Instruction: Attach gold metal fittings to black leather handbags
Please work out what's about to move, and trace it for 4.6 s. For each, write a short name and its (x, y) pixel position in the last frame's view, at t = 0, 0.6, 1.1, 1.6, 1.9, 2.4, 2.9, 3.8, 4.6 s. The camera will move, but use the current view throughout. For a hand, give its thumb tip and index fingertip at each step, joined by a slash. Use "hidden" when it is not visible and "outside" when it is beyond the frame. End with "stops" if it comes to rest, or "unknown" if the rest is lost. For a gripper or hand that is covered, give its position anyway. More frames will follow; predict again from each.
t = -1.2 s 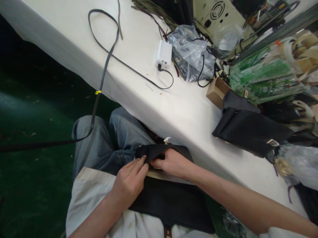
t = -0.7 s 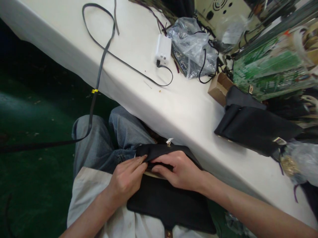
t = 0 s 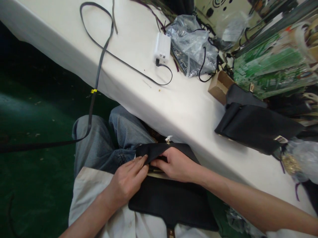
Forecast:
black leather handbag with beige lining: (169, 186) (168, 185) (170, 184) (170, 185) (168, 189) (169, 171) (168, 171) (160, 186) (160, 188)
left hand: (139, 170)/(148, 167) (139, 172)/(148, 169) (137, 174)/(147, 169) (139, 175)/(148, 171) (142, 164)/(147, 167) (140, 162)/(145, 162) (141, 178)/(143, 171) (145, 172)/(149, 170) (136, 168)/(145, 164)
right hand: (148, 163)/(142, 165) (151, 164)/(152, 168) (149, 166)/(151, 169) unknown

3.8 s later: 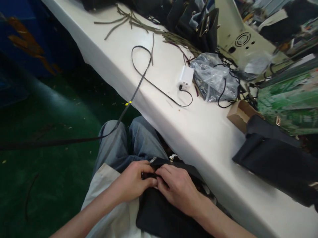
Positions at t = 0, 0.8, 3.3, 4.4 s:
black leather handbag with beige lining: (169, 202) (169, 204) (184, 189) (180, 206)
left hand: (156, 182)/(161, 182) (149, 176)/(157, 175) (161, 175)/(169, 178) (163, 177)/(169, 182)
right hand: (159, 177)/(156, 179) (165, 191)/(160, 178) (270, 100)/(265, 101) (176, 178)/(170, 182)

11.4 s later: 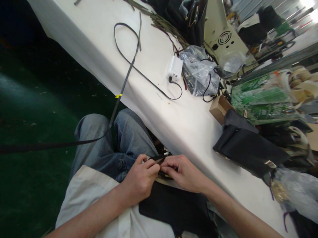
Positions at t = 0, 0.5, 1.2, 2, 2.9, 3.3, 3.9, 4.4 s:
black leather handbag with beige lining: (174, 197) (174, 197) (175, 197) (170, 196) (163, 196) (163, 197) (156, 190) (153, 187)
left hand: (156, 172)/(158, 178) (157, 170)/(158, 176) (156, 164)/(163, 160) (149, 162)/(157, 165) (136, 179)/(145, 167) (134, 178)/(144, 170) (122, 162)/(128, 158) (135, 171)/(143, 161)
right hand: (162, 168)/(164, 177) (160, 181)/(162, 176) (163, 173)/(161, 172) (166, 178)/(157, 175) (151, 177)/(144, 178) (148, 175)/(140, 176) (171, 174)/(170, 176) (166, 168)/(159, 161)

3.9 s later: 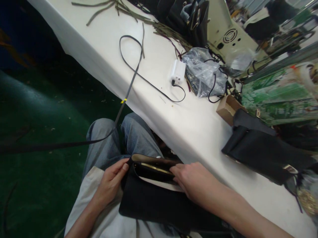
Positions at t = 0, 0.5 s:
left hand: (129, 164)/(134, 160) (140, 173)/(148, 163)
right hand: (177, 177)/(176, 179) (171, 171)/(163, 164)

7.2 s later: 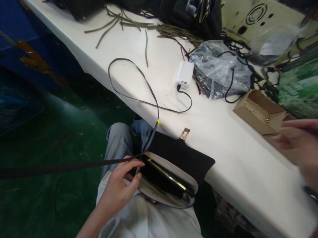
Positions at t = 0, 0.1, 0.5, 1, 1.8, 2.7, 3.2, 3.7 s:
black leather handbag with beige lining: (169, 172) (170, 172) (171, 173) (170, 179) (173, 185) (174, 189) (171, 178) (167, 179)
left hand: (139, 172)/(145, 165) (140, 173)/(145, 166) (141, 176)/(145, 168) (143, 175)/(143, 167) (143, 177)/(144, 175) (139, 185)/(143, 181) (137, 187)/(141, 186) (136, 183)/(139, 185)

